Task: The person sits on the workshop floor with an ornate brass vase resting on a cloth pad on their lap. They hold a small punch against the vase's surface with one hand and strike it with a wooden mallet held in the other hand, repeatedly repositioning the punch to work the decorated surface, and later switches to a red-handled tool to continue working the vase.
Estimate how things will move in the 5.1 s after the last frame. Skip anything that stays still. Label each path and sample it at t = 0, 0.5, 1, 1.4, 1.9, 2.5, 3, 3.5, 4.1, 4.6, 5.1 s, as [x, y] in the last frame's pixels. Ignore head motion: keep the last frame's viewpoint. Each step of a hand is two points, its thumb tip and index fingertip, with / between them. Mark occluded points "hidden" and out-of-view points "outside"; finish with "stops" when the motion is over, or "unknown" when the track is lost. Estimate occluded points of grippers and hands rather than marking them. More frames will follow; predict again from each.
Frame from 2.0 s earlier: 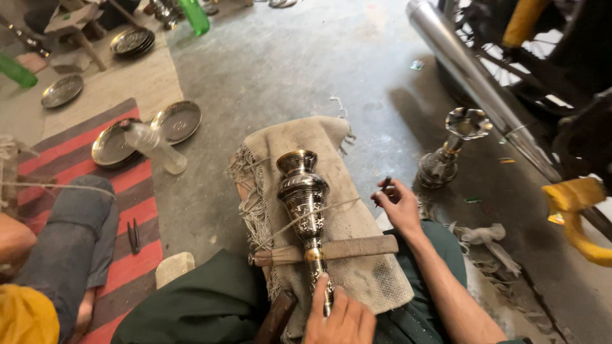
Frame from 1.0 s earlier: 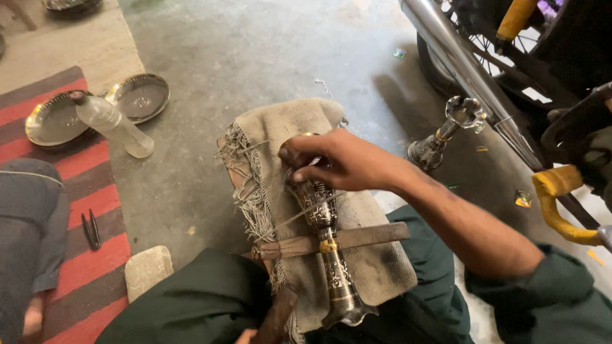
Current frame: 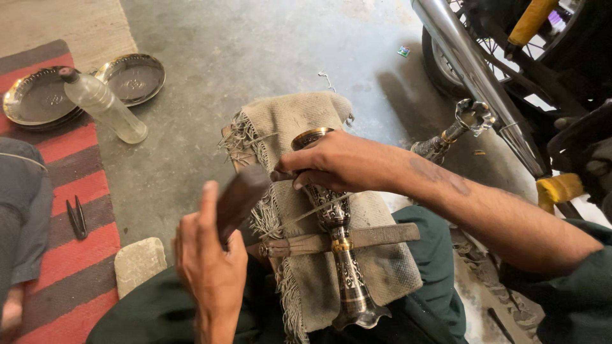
wooden mallet: [234, 208] [224, 210] [226, 209] [224, 207] [207, 213] [203, 207] [190, 207] [191, 212] [189, 212] [182, 208] [182, 208]
small red-tipped metal punch: [281, 175] [276, 176] [276, 178] [276, 179] [267, 182] [262, 178] [257, 180] [259, 185] [261, 183] [258, 181] [263, 185]
left hand: [237, 232]/[207, 186] [231, 232]/[193, 187] [222, 230]/[205, 183] [213, 228]/[198, 180] [207, 225]/[172, 180] [191, 227]/[177, 179] [192, 230]/[156, 170] [159, 230]/[175, 176] [158, 238]/[178, 179] [140, 231]/[170, 170] [159, 235]/[160, 164]
right hand: [296, 190]/[286, 176] [289, 189]/[276, 177] [288, 193]/[278, 178] [284, 193]/[279, 179] [282, 197]/[273, 182] [273, 195]/[270, 179] [272, 195]/[258, 179] [269, 199]/[256, 186] [267, 201]/[254, 188] [267, 199]/[251, 186] [269, 200]/[255, 189]

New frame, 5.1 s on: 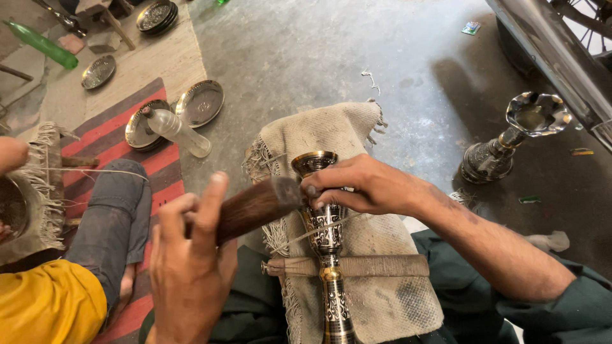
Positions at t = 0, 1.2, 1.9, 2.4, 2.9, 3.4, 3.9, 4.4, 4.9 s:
ornate engraved brass vase: [326, 239] [326, 239] [326, 239] [326, 239] [326, 239] [326, 239] [330, 216] [333, 222] [352, 231]
wooden mallet: [237, 215] [247, 208] [252, 210] [260, 198] [251, 193] [268, 313] [296, 296] [296, 296] [328, 298]
small red-tipped metal punch: [312, 191] [322, 194] hidden hidden [330, 195] [434, 174] [422, 170] [428, 164] [344, 161]
left hand: [226, 236]/[217, 179] [213, 217]/[239, 170] [225, 231]/[237, 167] [210, 207]/[246, 163] [205, 201]/[243, 154] [262, 316]/[258, 283] [386, 286]/[388, 283] [392, 279]/[385, 281] [350, 309]/[333, 267]
right hand: [318, 206]/[305, 195] [323, 204]/[314, 194] [324, 207]/[313, 197] [318, 212]/[309, 201] [323, 205]/[317, 195] [425, 171]/[432, 165] [404, 153]/[405, 146] [407, 157]/[414, 141] [352, 174]/[346, 154]

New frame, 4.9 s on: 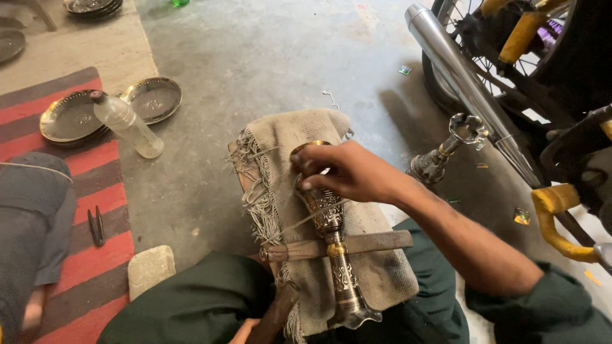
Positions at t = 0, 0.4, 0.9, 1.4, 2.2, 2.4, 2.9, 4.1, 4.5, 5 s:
wooden mallet: [274, 314] [251, 262] [237, 219] [240, 210] [228, 217] [228, 214] [244, 216] [240, 214] [228, 214] [231, 214]
small red-tipped metal punch: [300, 172] [294, 178] [294, 183] [291, 181] [286, 185] [291, 186] [294, 186] [290, 185] [286, 185] [282, 187]
left hand: [292, 326]/[275, 284] [272, 280]/[250, 251] [253, 246]/[221, 200] [247, 238]/[216, 187] [250, 243]/[211, 199] [245, 240]/[206, 193] [247, 238]/[217, 193] [240, 238]/[219, 190] [236, 241]/[213, 190] [219, 232]/[202, 185]
right hand: [308, 185]/[302, 166] [308, 194]/[304, 178] [310, 196]/[297, 182] [304, 195]/[298, 179] [302, 200]/[290, 185] [305, 198]/[292, 186] [309, 196]/[296, 184] [303, 197]/[293, 183] [299, 198]/[289, 183] [290, 202]/[282, 186]

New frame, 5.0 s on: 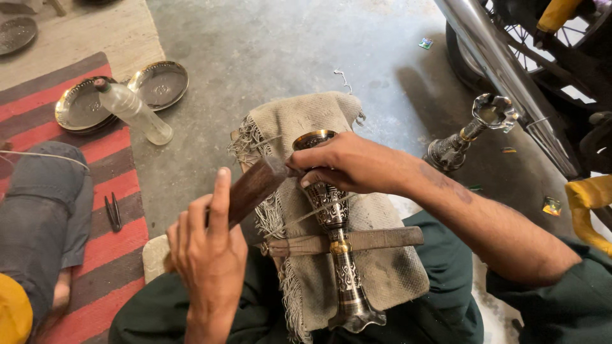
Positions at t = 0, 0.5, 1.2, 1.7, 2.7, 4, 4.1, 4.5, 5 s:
wooden mallet: [241, 201] [224, 203] [227, 193] [225, 200] [219, 195] [215, 195] [213, 193] [214, 188] [217, 185]
left hand: [232, 217]/[213, 171] [223, 217]/[193, 171] [216, 216]/[213, 164] [204, 219]/[203, 163] [192, 212]/[204, 159] [175, 211]/[205, 153] [172, 207]/[206, 152] [166, 201]/[214, 148] [179, 198]/[222, 140]
right hand: [300, 187]/[292, 171] [297, 188]/[287, 173] [299, 184]/[288, 171] [296, 188]/[285, 177] [292, 192]/[281, 173] [289, 198]/[281, 184] [289, 198]/[279, 183] [289, 201]/[281, 187] [288, 199]/[280, 189]

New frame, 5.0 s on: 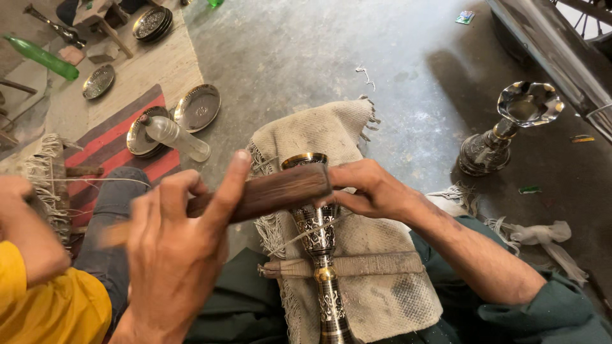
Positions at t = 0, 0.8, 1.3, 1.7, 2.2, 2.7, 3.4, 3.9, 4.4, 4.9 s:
wooden mallet: [247, 200] [250, 190] [226, 274] [265, 271] [311, 282] [325, 266] [334, 229] [337, 215] [315, 218] [330, 217]
small red-tipped metal punch: hidden hidden [427, 179] [462, 173] [388, 193] [375, 200] [374, 197] [379, 199] [372, 204] [369, 201]
left hand: [218, 213]/[244, 159] [216, 203]/[247, 151] [245, 292]/[229, 252] [292, 283]/[270, 246] [328, 301]/[307, 261] [345, 290]/[332, 267] [340, 259]/[323, 212] [335, 247]/[317, 190] [329, 247]/[305, 195] [326, 248]/[309, 196]
right hand: [325, 203]/[315, 194] [323, 203]/[314, 191] [419, 178]/[422, 171] [454, 168]/[452, 158] [394, 212]/[387, 193] [385, 216]/[373, 196] [387, 215]/[375, 194] [389, 215]/[375, 193] [388, 218]/[373, 201] [383, 220]/[374, 203]

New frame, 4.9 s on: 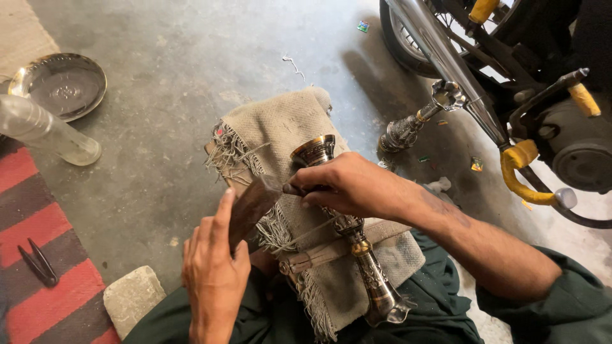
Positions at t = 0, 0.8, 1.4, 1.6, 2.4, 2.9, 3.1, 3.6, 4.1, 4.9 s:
wooden mallet: [247, 212] [240, 213] [227, 214] [225, 214] [218, 213] [208, 208] [203, 209] [213, 211] [211, 208] [205, 216]
small red-tipped metal punch: [293, 189] [289, 196] [280, 197] [277, 196] [273, 192] [270, 191] [270, 191] [272, 193] [268, 196] [259, 207]
left hand: [244, 245]/[224, 192] [236, 248]/[215, 192] [221, 247]/[203, 188] [218, 250]/[204, 189] [205, 250]/[198, 186] [199, 248]/[195, 180] [202, 245]/[198, 177] [195, 245]/[201, 175] [190, 244]/[200, 172] [172, 250]/[195, 173]
right hand: [308, 205]/[297, 190] [298, 212]/[288, 195] [290, 214]/[279, 195] [288, 215]/[277, 194] [281, 213]/[271, 192] [279, 211]/[268, 196] [281, 213]/[270, 197] [280, 210]/[271, 195] [278, 210]/[268, 196] [269, 221]/[264, 211]

